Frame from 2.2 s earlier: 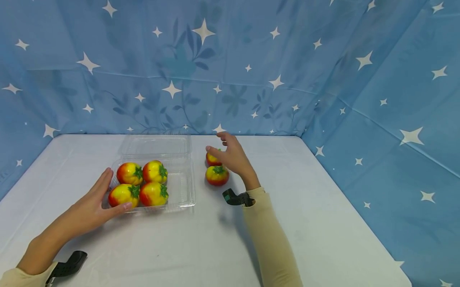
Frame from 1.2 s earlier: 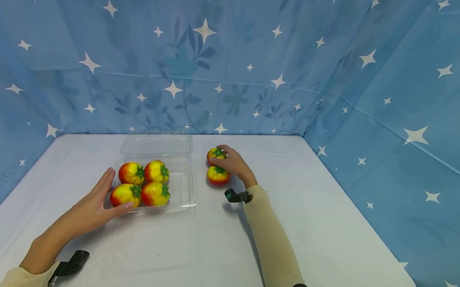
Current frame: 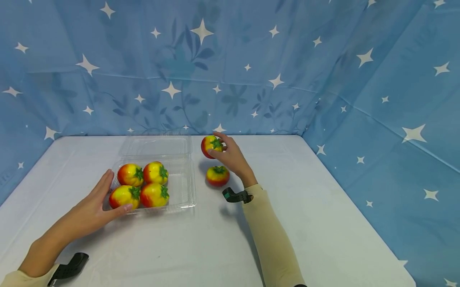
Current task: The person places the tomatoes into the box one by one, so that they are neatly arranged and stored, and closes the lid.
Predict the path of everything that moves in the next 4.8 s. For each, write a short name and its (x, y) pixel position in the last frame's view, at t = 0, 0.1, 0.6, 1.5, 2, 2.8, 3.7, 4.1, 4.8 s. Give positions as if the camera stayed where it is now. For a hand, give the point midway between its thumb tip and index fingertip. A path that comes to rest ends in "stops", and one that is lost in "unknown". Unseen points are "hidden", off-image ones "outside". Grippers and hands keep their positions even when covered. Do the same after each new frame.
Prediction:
red and yellow tomato: (211, 147) (209, 148) (194, 153) (176, 165) (177, 170) stops
right hand: (213, 142) (208, 143) (195, 151) (172, 166) (175, 171) (177, 173) (181, 162) (186, 166) (211, 173)

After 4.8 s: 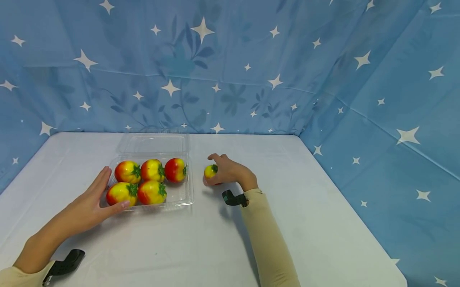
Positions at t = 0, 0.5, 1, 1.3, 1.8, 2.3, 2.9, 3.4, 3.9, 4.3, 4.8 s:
red and yellow tomato: (213, 173) (212, 171) (207, 163) (204, 160) (189, 167) (183, 176) (181, 181) (179, 184) (173, 180) (176, 185) (177, 189)
right hand: (210, 172) (212, 175) (205, 167) (204, 162) (186, 169) (183, 177) (182, 183) (179, 186) (173, 181) (178, 185) (178, 193)

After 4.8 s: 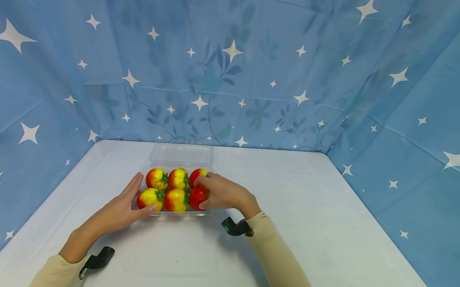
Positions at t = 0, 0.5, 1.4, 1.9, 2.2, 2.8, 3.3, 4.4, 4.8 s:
clear plastic hinged box lid: (181, 153) (181, 153) (181, 153) (181, 145) (182, 135) (179, 140) (174, 168) (175, 184) (175, 185)
right hand: (201, 201) (201, 192) (215, 169) (216, 170) (218, 167) (218, 168) (218, 174) stops

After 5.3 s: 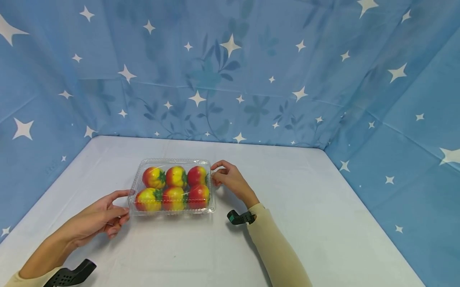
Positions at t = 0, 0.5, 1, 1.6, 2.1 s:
right hand: (215, 173) (214, 174) (215, 192) (213, 196) (213, 197)

